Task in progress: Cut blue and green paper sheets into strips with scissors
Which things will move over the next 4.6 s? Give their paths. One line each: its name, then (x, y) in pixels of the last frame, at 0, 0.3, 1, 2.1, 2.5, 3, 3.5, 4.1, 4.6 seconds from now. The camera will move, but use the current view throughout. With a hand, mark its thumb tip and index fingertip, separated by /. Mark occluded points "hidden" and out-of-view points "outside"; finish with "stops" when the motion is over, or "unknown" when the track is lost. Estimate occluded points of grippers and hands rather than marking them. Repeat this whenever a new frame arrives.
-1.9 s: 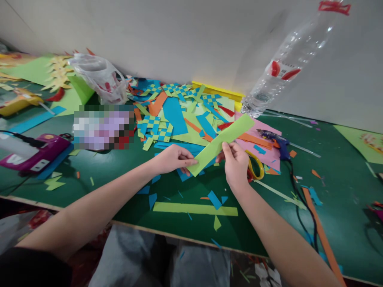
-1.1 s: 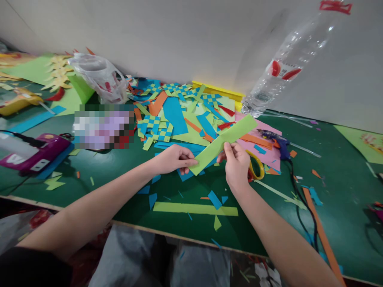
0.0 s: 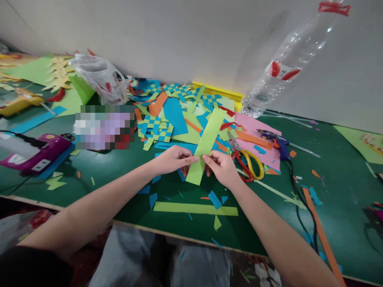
wide light green paper strip: (206, 147) (201, 151) (190, 134) (191, 134) (191, 141) (187, 156) (184, 158) stops
scissors with red and yellow handles: (242, 156) (242, 156) (242, 156) (242, 156) (242, 156) (242, 156) (240, 156) (245, 148) (244, 144)
left hand: (201, 162)/(190, 169) (200, 160)/(191, 165) (193, 143)/(187, 150) (160, 118)/(159, 123) (159, 122)/(152, 112) (194, 157)/(198, 150) (194, 166)/(196, 161) (193, 163)/(199, 154) (192, 158)/(199, 153)
right hand: (202, 156)/(207, 165) (199, 161)/(205, 169) (199, 161)/(201, 160) (221, 143)/(220, 142) (222, 142)/(221, 142) (220, 146)/(218, 144) (237, 157)/(246, 156) (243, 158)/(253, 156) (241, 154)/(250, 140)

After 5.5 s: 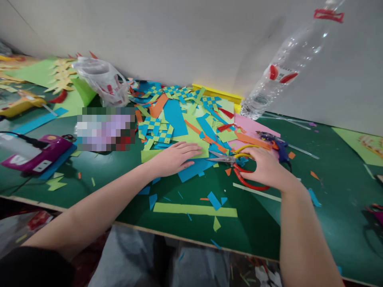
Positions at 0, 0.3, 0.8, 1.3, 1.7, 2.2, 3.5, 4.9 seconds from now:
wide light green paper strip: (176, 154) (176, 156) (176, 156) (175, 156) (175, 156) hidden (176, 156) (182, 159)
scissors with red and yellow handles: (239, 162) (237, 162) (236, 161) (230, 163) (226, 164) (225, 164) (222, 165) (225, 166)
right hand: (241, 170)/(238, 156) (239, 170)/(235, 156) (238, 167)/(233, 152) (232, 170)/(228, 160) (229, 172)/(226, 160) (227, 173)/(223, 161) (225, 175)/(222, 162) (232, 174)/(226, 162)

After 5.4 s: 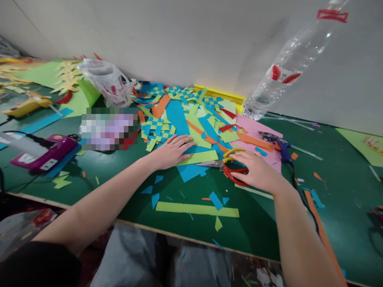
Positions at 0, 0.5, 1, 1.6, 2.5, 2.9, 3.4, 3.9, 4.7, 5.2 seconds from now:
right hand: (231, 172)/(227, 159) (233, 172)/(229, 157) (231, 174)/(226, 161) (231, 174)/(226, 163) (230, 175)/(226, 164) (230, 175)/(225, 164) (229, 175)/(224, 164) (229, 176)/(226, 164) (227, 176)/(224, 164) (224, 178)/(221, 164)

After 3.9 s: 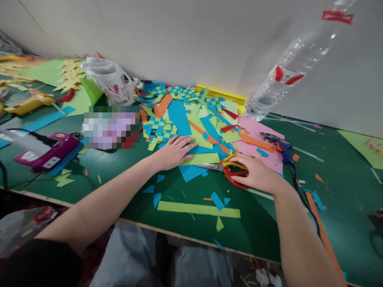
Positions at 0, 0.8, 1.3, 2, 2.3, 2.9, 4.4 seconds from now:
wide light green paper strip: (187, 160) (188, 160) (187, 160) (187, 161) (187, 161) hidden (197, 164)
scissors with red and yellow handles: (227, 168) (226, 168) (224, 169) (221, 169) (221, 169) (219, 169) (231, 171)
right hand: (231, 176)/(228, 164) (229, 176)/(226, 165) (226, 178)/(223, 165) (224, 178)/(221, 165) (224, 177)/(220, 165) (222, 178)/(219, 166) (236, 179)/(231, 168)

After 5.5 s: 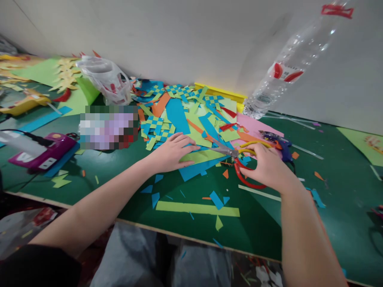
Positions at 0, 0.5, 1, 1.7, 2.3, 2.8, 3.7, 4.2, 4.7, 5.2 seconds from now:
wide light green paper strip: (196, 158) (195, 163) (195, 163) (191, 133) (179, 134) (178, 141) (177, 155) (179, 158) (177, 160) (174, 159)
scissors with red and yellow handles: (240, 156) (244, 147) (251, 142) (257, 138) (256, 138) (252, 139) (242, 162) (239, 162) (239, 163) (235, 163)
left hand: (194, 162)/(199, 149) (195, 173)/(197, 159) (193, 171)/(197, 161) (183, 141)/(191, 140) (186, 141)/(187, 139) (189, 148)/(189, 145) (193, 158)/(187, 154) (193, 161)/(194, 154) (194, 161)/(200, 156) (188, 158)/(205, 159)
right hand: (240, 167)/(243, 151) (243, 156)/(250, 144) (246, 151)/(260, 137) (251, 148)/(268, 137) (250, 149)/(267, 137) (248, 149)/(263, 137) (244, 170)/(242, 157) (242, 170)/(240, 158) (242, 171)/(239, 159) (237, 170)/(233, 157)

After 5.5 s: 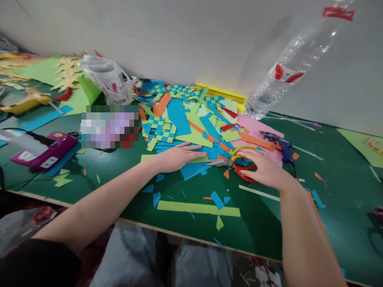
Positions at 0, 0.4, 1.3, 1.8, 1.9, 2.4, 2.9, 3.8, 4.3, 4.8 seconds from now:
wide light green paper strip: (175, 159) (175, 159) (174, 159) (181, 159) stops
scissors with red and yellow handles: (236, 163) (233, 164) (226, 165) (230, 165) (230, 165) (229, 166) (228, 165) (222, 166) (220, 167) (218, 168)
left hand: (188, 157)/(207, 156) (187, 157)/(207, 155) (179, 159)/(206, 155) (191, 152)/(205, 150) (192, 154)/(203, 152) (190, 158)/(203, 156) stops
right hand: (240, 170)/(234, 156) (236, 170)/(232, 159) (229, 173)/(224, 162) (232, 172)/(228, 162) (232, 172)/(228, 162) (233, 174)/(228, 162) (233, 172)/(227, 162) (226, 174)/(222, 162) (222, 175)/(219, 163) (221, 175)/(217, 163)

